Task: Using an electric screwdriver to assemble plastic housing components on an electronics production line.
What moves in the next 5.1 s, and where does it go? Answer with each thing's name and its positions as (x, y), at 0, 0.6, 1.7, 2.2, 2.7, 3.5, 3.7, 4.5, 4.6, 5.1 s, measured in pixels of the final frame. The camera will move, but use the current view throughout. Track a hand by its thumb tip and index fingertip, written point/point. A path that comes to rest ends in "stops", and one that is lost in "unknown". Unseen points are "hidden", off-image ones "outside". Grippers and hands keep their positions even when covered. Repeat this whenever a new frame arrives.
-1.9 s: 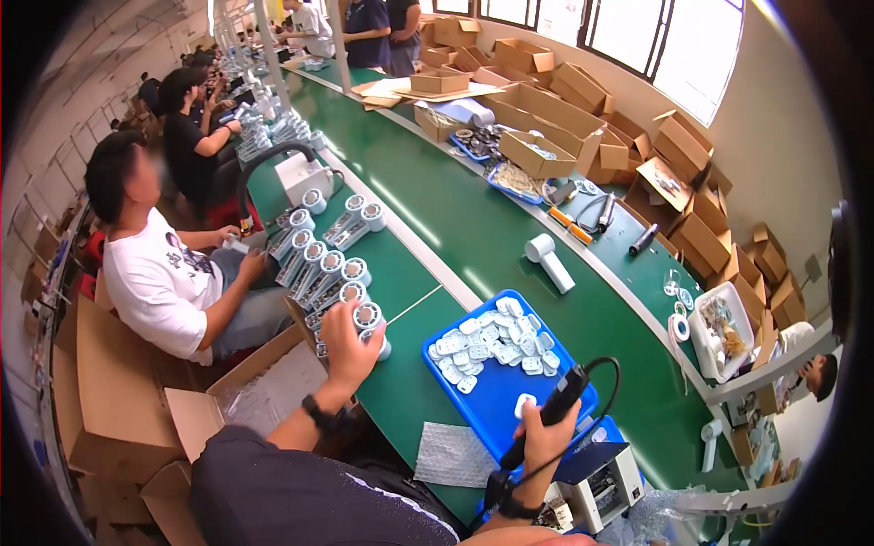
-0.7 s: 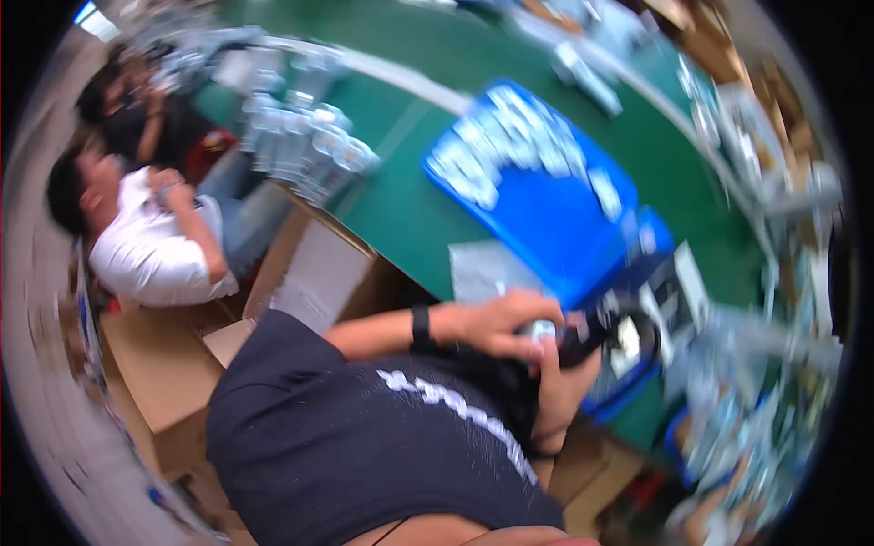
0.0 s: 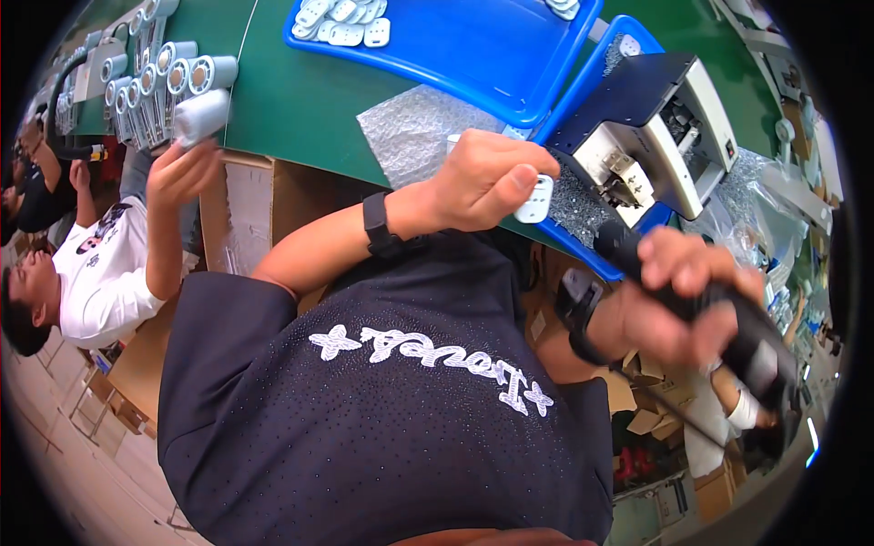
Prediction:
black electric screwdriver: (703, 317) (655, 338) (664, 345) (755, 255) outside (540, 61) (538, 134) (720, 246) (711, 246) (697, 277)
light blue handheld fan: (519, 188) (508, 188) (509, 180) outside outside (736, 40) stops
light blue handheld fan: (201, 119) (201, 119) (201, 119) (201, 119) (205, 143) (213, 181) (323, 140) (519, 179) (516, 174) (504, 163)
small pale blue end cap: hidden hidden hidden hidden hidden (475, 62) (461, 146) (533, 200) (535, 198) (543, 201)
left hand: (532, 172)/(543, 172) (544, 189)/(548, 190) (549, 186)/(549, 189) outside outside (281, 143)/(230, 140) (394, 152)/(380, 97) (539, 176)/(540, 183) (541, 173)/(542, 180) (547, 174)/(546, 183)
right hand: (732, 348)/(745, 273) (672, 465)/(739, 348) (673, 460)/(738, 349) (810, 331)/(827, 214) outside (481, 50)/(518, 14) (470, 134)/(509, 81) (747, 284)/(748, 230) (738, 250)/(729, 202) (730, 329)/(726, 243)

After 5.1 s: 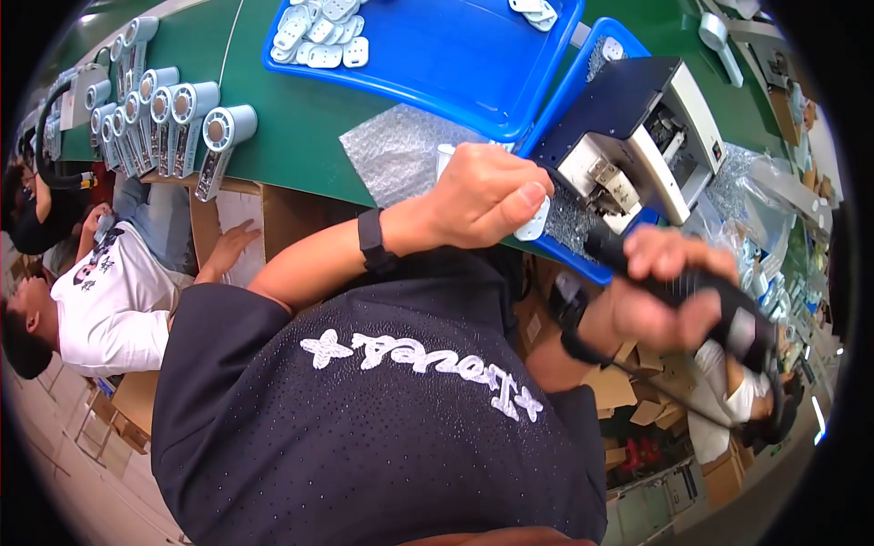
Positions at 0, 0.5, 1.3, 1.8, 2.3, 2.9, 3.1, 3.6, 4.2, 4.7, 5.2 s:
black electric screwdriver: (686, 293) (677, 341) (701, 317) (669, 373) (686, 347) (719, 388) (693, 397) (646, 294) (505, 205) outside outside
light blue handheld fan: (492, 188) (484, 187) (495, 187) (499, 189) (513, 193) (557, 205) (571, 223) (628, 49) (723, 96) stops
light blue handheld fan: hidden hidden hidden hidden hidden (247, 118) (247, 118) (247, 118) (247, 118) (247, 118) (247, 185)
small pale blue end cap: (533, 218) (538, 229) (549, 232) (547, 225) (540, 220) (515, 208) (504, 209) hidden hidden hidden hidden
left hand: (536, 193)/(536, 198) (547, 199)/(543, 203) (562, 204)/(548, 204) (559, 201)/(549, 200) (547, 192)/(539, 197) (524, 185)/(518, 189) (519, 186)/(505, 196) (503, 8)/outside unknown
right hand: (717, 344)/(715, 258) (689, 477)/(747, 343) (731, 366)/(746, 272) (694, 478)/(743, 379) (699, 456)/(740, 354) (661, 436)/(713, 336) (640, 436)/(693, 346) (606, 317)/(628, 234) (463, 182)/(508, 157) outside outside

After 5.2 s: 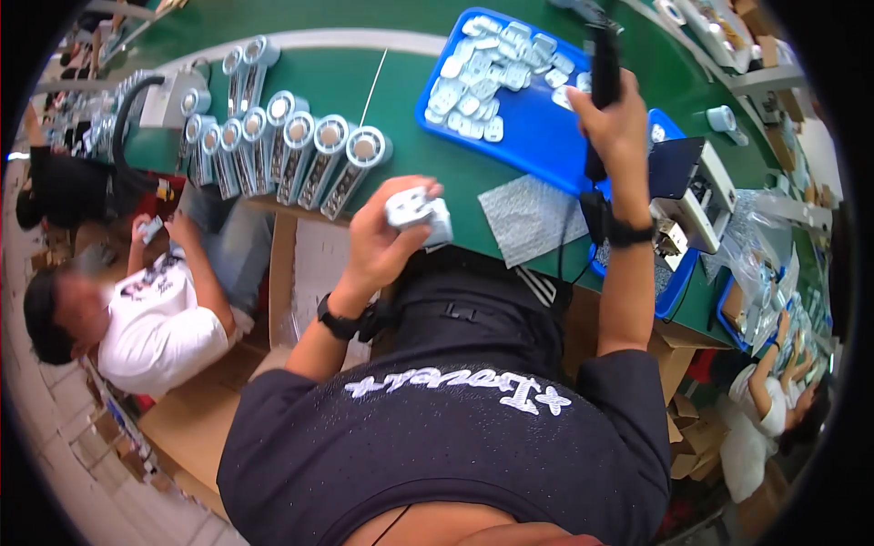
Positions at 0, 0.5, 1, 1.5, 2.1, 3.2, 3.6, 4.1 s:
black electric screwdriver: (604, 89) (644, 272) (721, 301) (703, 303) (726, 276) (720, 285) (609, 107) (558, 50)
light blue handheld fan: (421, 218) (580, 242) (584, 246) (579, 249) (584, 248) (541, 177) (629, 159) (720, 149)
small pale blue end cap: (564, 97) (600, 268) (607, 267) (610, 271) (610, 269) (599, 233) hidden hidden
left hand: (435, 232)/(424, 177) (604, 276)/(603, 262) (613, 240)/(606, 253) (616, 246)/(605, 259) (617, 241)/(609, 256) (585, 208)/(603, 190) (524, 12)/outside (356, 204)/(339, 189)
right hand: (570, 91)/(596, 75) (617, 264)/(642, 246) (741, 325)/(743, 269) (739, 383)/(748, 284) (743, 282)/(738, 239) (756, 333)/(753, 243) (579, 118)/(613, 109) (549, 71)/(578, 59)

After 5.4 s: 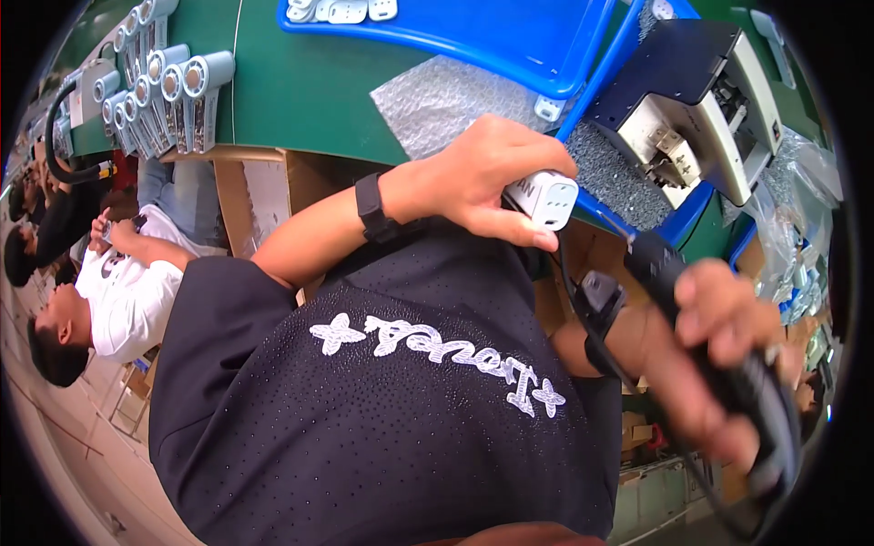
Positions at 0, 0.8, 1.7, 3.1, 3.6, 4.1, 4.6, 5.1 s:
black electric screwdriver: (717, 355) (683, 357) (756, 298) (707, 365) (694, 338) (696, 350) (603, 231) (651, 225)
light blue handheld fan: (535, 191) (538, 193) (539, 184) hidden (542, 196) (444, 90) hidden hidden
right hand: (727, 477)/(791, 349) outside/(769, 437) (764, 404)/(774, 281) (731, 510)/(782, 377) (676, 527)/(783, 386) (709, 438)/(753, 328) (550, 182)/(615, 174) (606, 184)/(653, 176)

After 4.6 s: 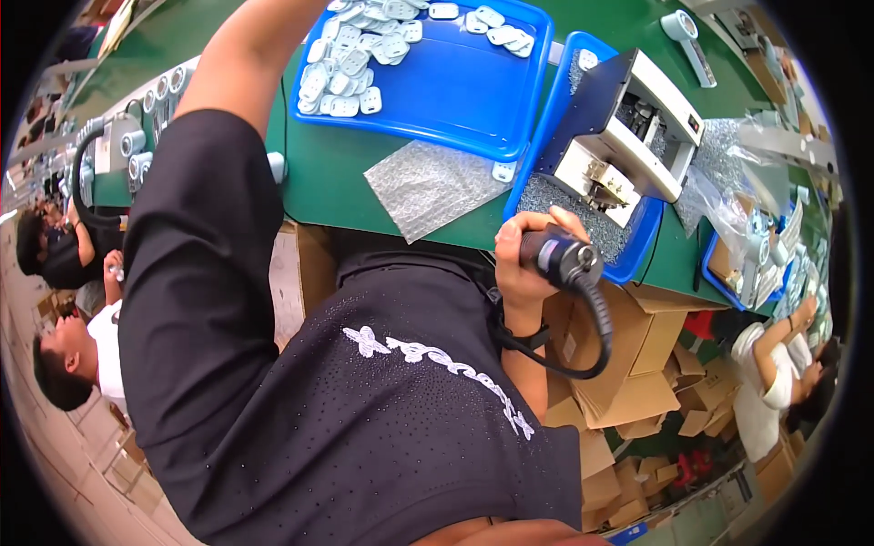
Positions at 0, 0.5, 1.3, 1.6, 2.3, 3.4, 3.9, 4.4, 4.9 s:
black electric screwdriver: (557, 257) (601, 244) (578, 217) (425, 221) (447, 267) (431, 33) (541, 212) (664, 203) (617, 318)
light blue handheld fan: hidden hidden (277, 176) (277, 176) (277, 176) (276, 200) (473, 239) (497, 239) (506, 241)
small pale blue end cap: hidden hidden hidden hidden hidden hidden (495, 245) (517, 245) (526, 245)
small pale blue end cap: (504, 171) (504, 171) (477, 91) (429, 35) (429, 35) hidden hidden hidden hidden
left hand: outside (482, 182)/(497, 167) (479, 113)/(468, 91) (426, 122)/(432, 100) (397, 162)/(415, 155) (282, 217)/(253, 186) (493, 284)/(512, 216) (516, 286)/(528, 226) (523, 289)/(534, 224)
right hand: (508, 226)/(558, 207) (556, 220)/(596, 204) (526, 215)/(555, 192) (445, 240)/(454, 206) (475, 284)/(468, 251) (433, 66)/(453, 34) (489, 255)/(526, 189) (729, 241)/(717, 192) (645, 481)/(701, 333)

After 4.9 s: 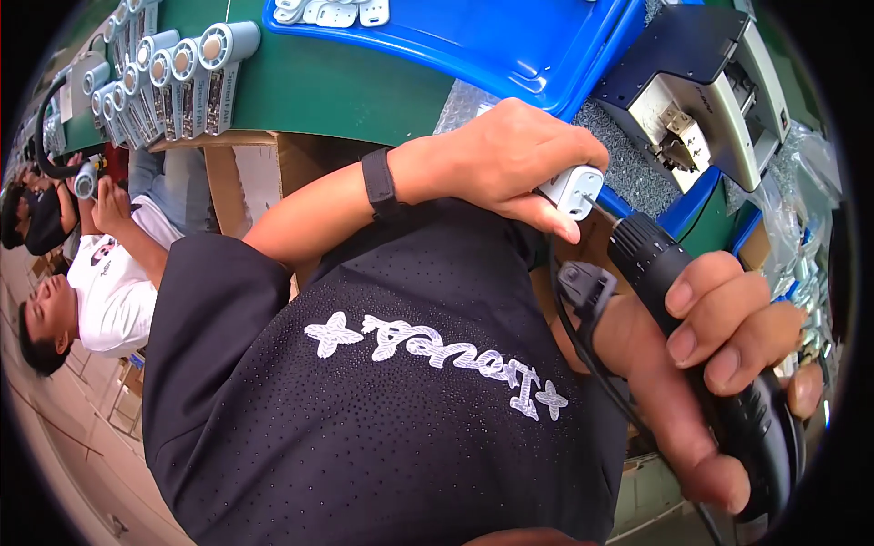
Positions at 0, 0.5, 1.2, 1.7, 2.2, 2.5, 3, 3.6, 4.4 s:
black electric screwdriver: (703, 355) (758, 338) (721, 345) (763, 343) outside outside (615, 94) (630, 180) (767, 305)
light blue handheld fan: (557, 182) (561, 186) (560, 187) (491, 5) hidden hidden hidden hidden hidden
light blue handheld fan: hidden (251, 60) (251, 60) (251, 60) (251, 60) (251, 60) (253, 98) (534, 199) (547, 180)
small pale blue end cap: hidden hidden hidden hidden hidden hidden (529, 135) (563, 217) (568, 196)
left hand: (569, 247)/(594, 168) (569, 250)/(594, 168) (569, 250)/(596, 169) (546, 77)/(567, 0) unknown
right hand: (668, 544)/(782, 432) (758, 447)/(807, 320) (704, 531)/(809, 385) (781, 428)/(821, 287) outside outside (534, 124)/(579, 38) (561, 205)/(607, 144) (784, 316)/(778, 271)

